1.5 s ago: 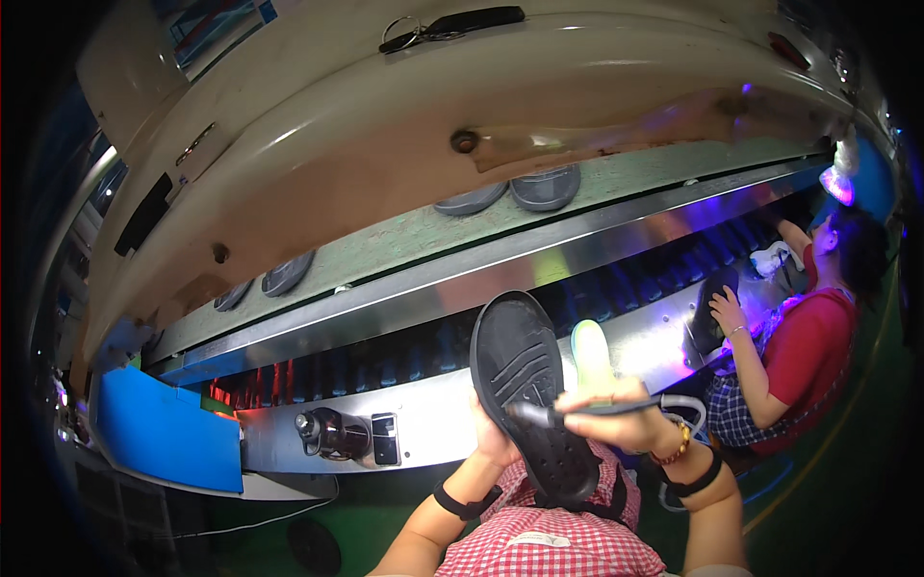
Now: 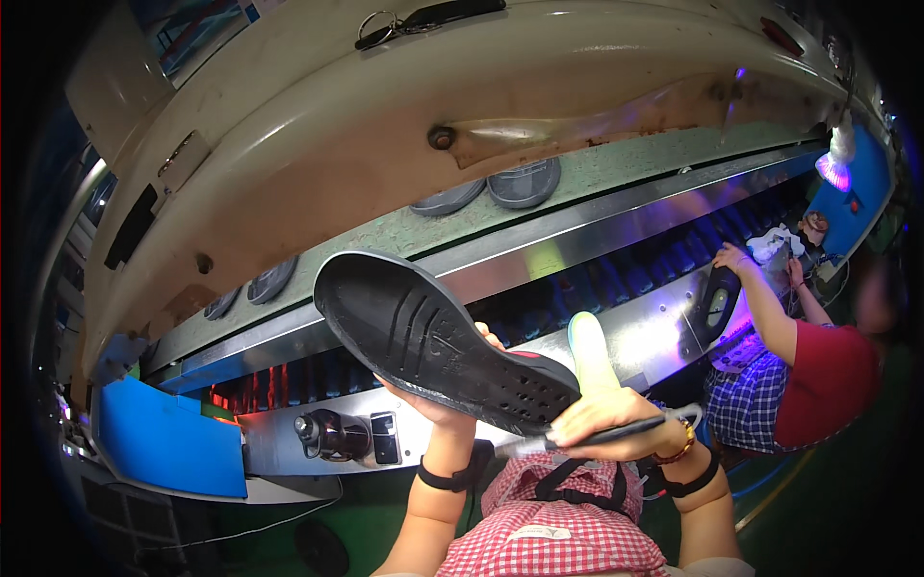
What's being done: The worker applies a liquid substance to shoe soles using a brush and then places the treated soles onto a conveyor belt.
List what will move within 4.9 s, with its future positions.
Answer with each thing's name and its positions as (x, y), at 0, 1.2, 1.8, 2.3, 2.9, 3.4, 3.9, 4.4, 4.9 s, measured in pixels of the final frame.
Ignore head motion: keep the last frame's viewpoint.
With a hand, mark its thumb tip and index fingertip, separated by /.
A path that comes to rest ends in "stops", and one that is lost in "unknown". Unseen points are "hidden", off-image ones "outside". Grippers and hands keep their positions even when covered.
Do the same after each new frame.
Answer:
black shoe sole with red accent: (445, 351) (495, 307) (576, 359) (560, 395) (540, 393) (487, 380) (500, 392) (485, 383) (453, 376)
black-handled glue brush with tube: (595, 434) (603, 443) (603, 453) (609, 440) (617, 429) (631, 439) (557, 429) (549, 426) (582, 414)
left hand: (375, 377)/(455, 314) (456, 389)/(514, 350) (526, 408)/(554, 392) (512, 406)/(545, 406) (451, 420)/(470, 406) (435, 390)/(443, 362) (431, 385)/(499, 355) (409, 389)/(487, 338) (364, 394)/(429, 320)
right hand: (576, 457)/(567, 444) (590, 467)/(577, 452) (597, 471)/(577, 467) (601, 458)/(588, 451) (617, 437)/(603, 431) (608, 455)/(601, 436) (543, 432)/(539, 420) (540, 441)/(532, 426) (571, 440)/(561, 427)

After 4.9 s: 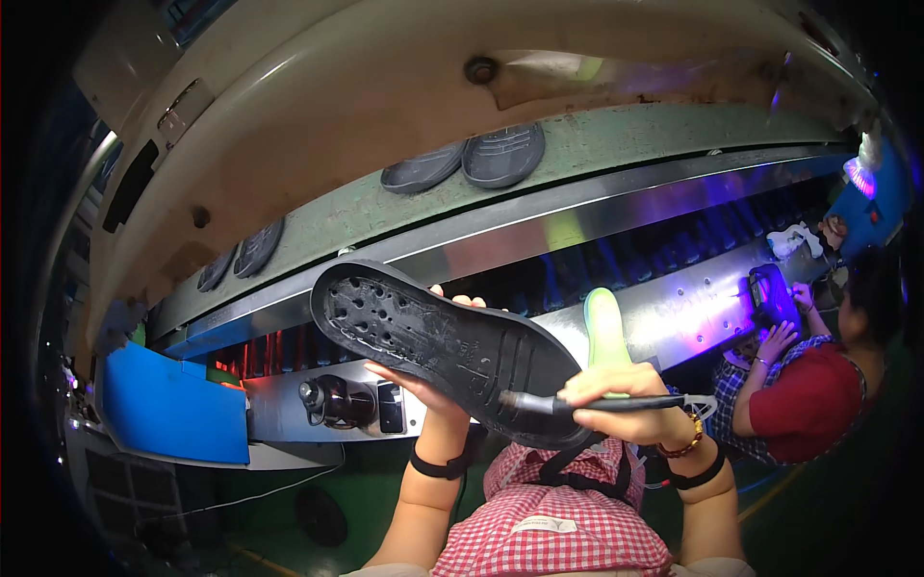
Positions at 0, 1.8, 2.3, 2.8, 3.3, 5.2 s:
black shoe sole with red accent: (459, 353) (463, 305) (459, 299) (475, 263) (479, 264) (492, 302)
left hand: (364, 368)/(437, 291) (409, 308)/(458, 273) (421, 303)/(452, 274) (461, 314)/(478, 275) (470, 332)/(496, 302) (464, 378)/(512, 343)
right hand: (579, 430)/(570, 416) (535, 367)/(530, 344) (531, 367)/(527, 344) (531, 366)/(527, 344) (533, 371)/(528, 350) (568, 425)/(565, 406)

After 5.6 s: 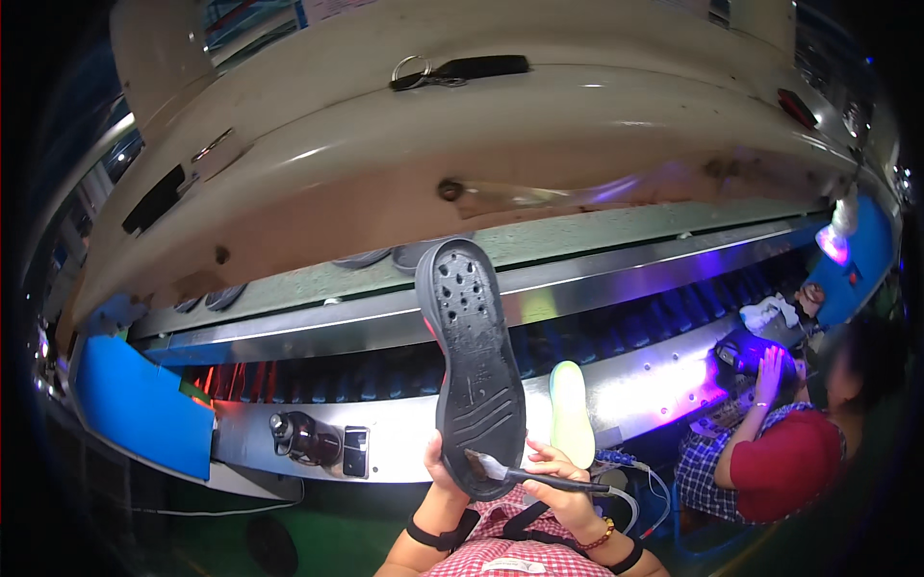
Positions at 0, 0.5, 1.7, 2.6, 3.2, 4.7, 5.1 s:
black shoe sole with red accent: (476, 368) (509, 374) (603, 371) (591, 435) (582, 444) (507, 296) (439, 254)
black-handled glue brush with tube: (536, 477) (551, 489) (595, 487) (628, 498) (659, 467) (674, 417) (677, 414)
left hand: (434, 431)/(486, 403) (456, 427)/(514, 400) (518, 411)/(555, 398) (558, 428)/(571, 437) (547, 438)/(558, 444) (445, 303)/(509, 288) (400, 264)/(433, 246)
right hand: (525, 488)/(526, 471) (540, 498)/(541, 482) (585, 503)/(575, 494) (631, 496)/(610, 500) (662, 464)/(639, 468) (701, 426)/(689, 414) (698, 419)/(688, 409)

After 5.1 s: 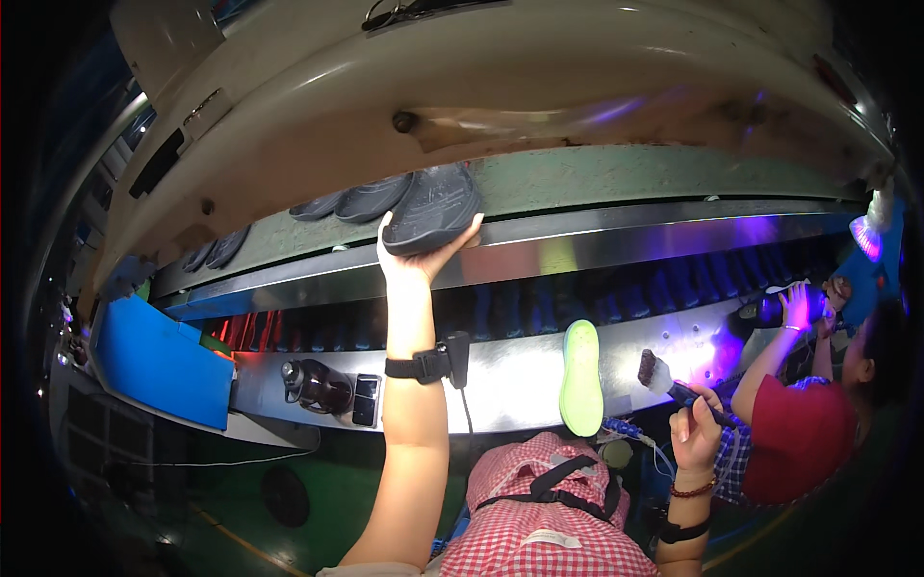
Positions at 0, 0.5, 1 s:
black shoe sole with red accent: (437, 199) (422, 205) (408, 210)
black-handled glue brush with tube: (681, 392) (631, 387) (615, 373)
left hand: (395, 209)/(433, 192) (363, 166)/(404, 155) (362, 218)/(430, 216)
right hand: (703, 402)/(693, 388) (649, 394)/(640, 379) (632, 375)/(622, 362)

